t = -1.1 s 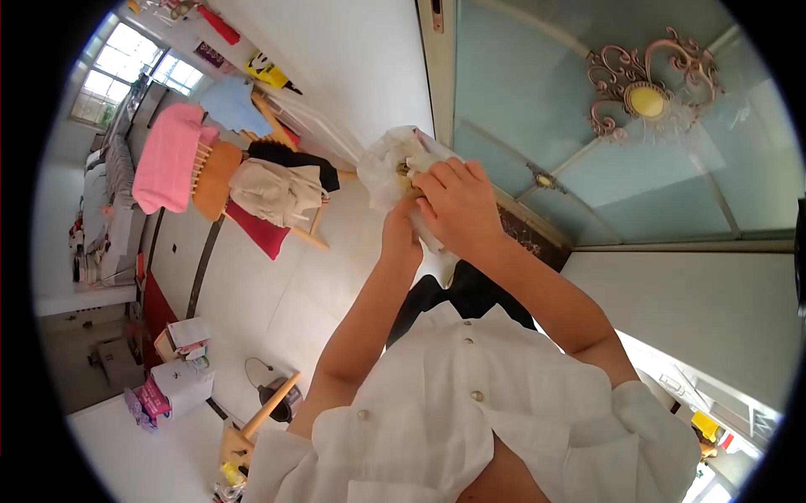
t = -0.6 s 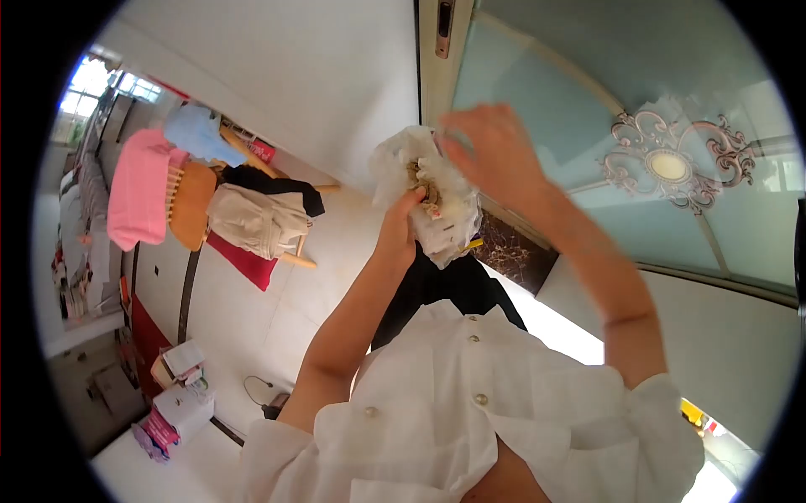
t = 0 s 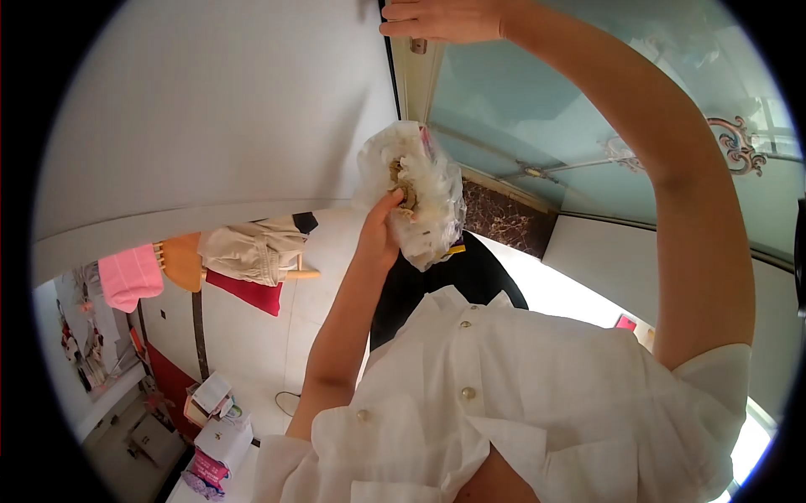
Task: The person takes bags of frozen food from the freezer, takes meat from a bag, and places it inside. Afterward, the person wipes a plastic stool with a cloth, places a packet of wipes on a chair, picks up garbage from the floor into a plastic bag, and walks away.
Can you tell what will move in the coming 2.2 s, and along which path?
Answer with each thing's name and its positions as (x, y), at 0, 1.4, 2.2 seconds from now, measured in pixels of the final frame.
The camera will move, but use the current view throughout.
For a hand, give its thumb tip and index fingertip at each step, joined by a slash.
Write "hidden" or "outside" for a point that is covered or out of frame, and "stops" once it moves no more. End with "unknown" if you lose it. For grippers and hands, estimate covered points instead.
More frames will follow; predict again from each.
translucent plastic bag with garbage: (413, 192) (421, 180) (440, 150)
frosted glass sliding door with ornament: (592, 126) (590, 124) (657, 122)
left hand: (398, 193)/(409, 181) (408, 178)/(419, 167) (426, 144)/(439, 139)
right hand: (420, 27)/(400, 23) (451, 30)/(434, 26) (572, 83)/(540, 70)

